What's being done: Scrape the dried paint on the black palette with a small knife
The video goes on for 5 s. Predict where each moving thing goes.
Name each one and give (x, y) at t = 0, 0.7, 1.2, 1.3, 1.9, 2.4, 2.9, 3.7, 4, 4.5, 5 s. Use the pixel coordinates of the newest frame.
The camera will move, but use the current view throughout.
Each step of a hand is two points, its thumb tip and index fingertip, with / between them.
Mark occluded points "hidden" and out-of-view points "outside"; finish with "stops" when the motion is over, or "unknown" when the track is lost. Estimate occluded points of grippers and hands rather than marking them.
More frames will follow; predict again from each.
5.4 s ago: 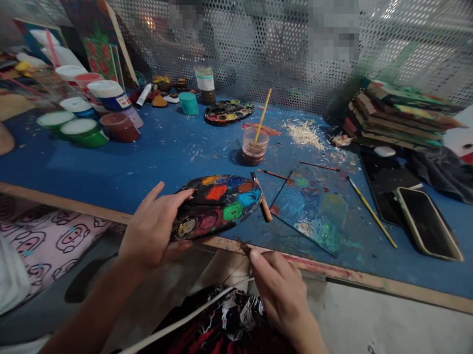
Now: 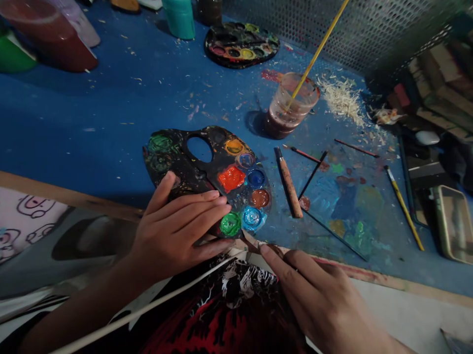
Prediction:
small dark-handled knife: (257, 246) (262, 246) (259, 249) (258, 245) (258, 239) (256, 239) (258, 232) (256, 233) (261, 233) (270, 245) (279, 233)
right hand: (293, 281)/(264, 252) (296, 281)/(264, 249) (296, 285)/(264, 254) (294, 282)/(263, 253) (288, 268)/(262, 242) (287, 265)/(261, 242) (289, 257)/(264, 235) (287, 256)/(261, 236) (293, 257)/(266, 235) (302, 271)/(276, 249) (306, 260)/(281, 238)

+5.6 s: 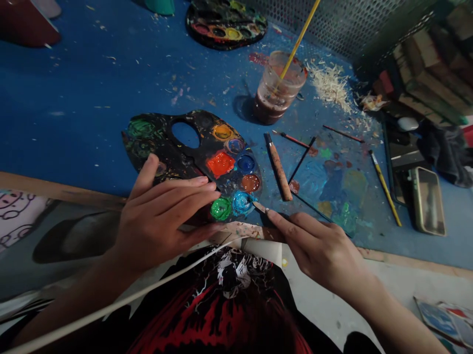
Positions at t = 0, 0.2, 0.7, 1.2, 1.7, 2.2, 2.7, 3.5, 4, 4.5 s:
small dark-handled knife: (265, 210) (263, 207) (267, 207) (270, 208) (274, 205) (261, 207) (260, 202) (270, 195) (301, 184) (296, 192)
left hand: (225, 223)/(218, 198) (225, 221)/(217, 197) (223, 218)/(218, 199) (221, 219)/(217, 200) (222, 218)/(216, 200) (223, 220)/(216, 198) (223, 220)/(216, 197) (221, 219)/(216, 198) (215, 211)/(212, 195) (206, 218)/(207, 202)
right hand: (291, 232)/(269, 214) (287, 227)/(266, 207) (289, 229)/(271, 210) (289, 229)/(273, 210) (297, 226)/(278, 208) (286, 233)/(265, 211) (284, 230)/(263, 206) (292, 217)/(273, 196) (320, 210)/(301, 187) (310, 212)/(295, 195)

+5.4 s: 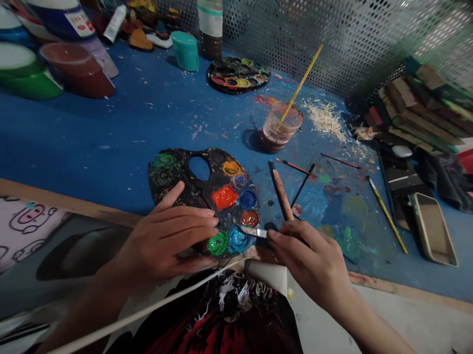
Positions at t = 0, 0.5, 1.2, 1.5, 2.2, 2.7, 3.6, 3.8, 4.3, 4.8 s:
small dark-handled knife: (265, 234) (259, 233) (262, 229) (262, 231) (255, 232) (256, 227) (253, 230) (252, 225) (261, 231) (259, 226)
right hand: (277, 243)/(270, 238) (269, 242)/(261, 234) (275, 240)/(264, 234) (276, 239)/(265, 234) (269, 240)/(256, 234) (266, 237)/(257, 233) (263, 239)/(256, 235) (262, 235)/(255, 234) (272, 241)/(264, 237) (270, 234)/(263, 232)

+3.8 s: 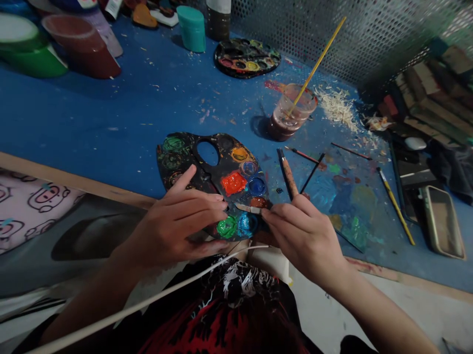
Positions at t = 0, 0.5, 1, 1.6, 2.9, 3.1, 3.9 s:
small dark-handled knife: (259, 210) (269, 216) (267, 211) (265, 211) (279, 216) (277, 217) (348, 196)
right hand: (269, 220)/(262, 219) (279, 225)/(271, 221) (278, 219)/(270, 218) (276, 217)/(271, 223) (290, 220)/(281, 218) (289, 220)/(279, 221) (352, 202)/(344, 196)

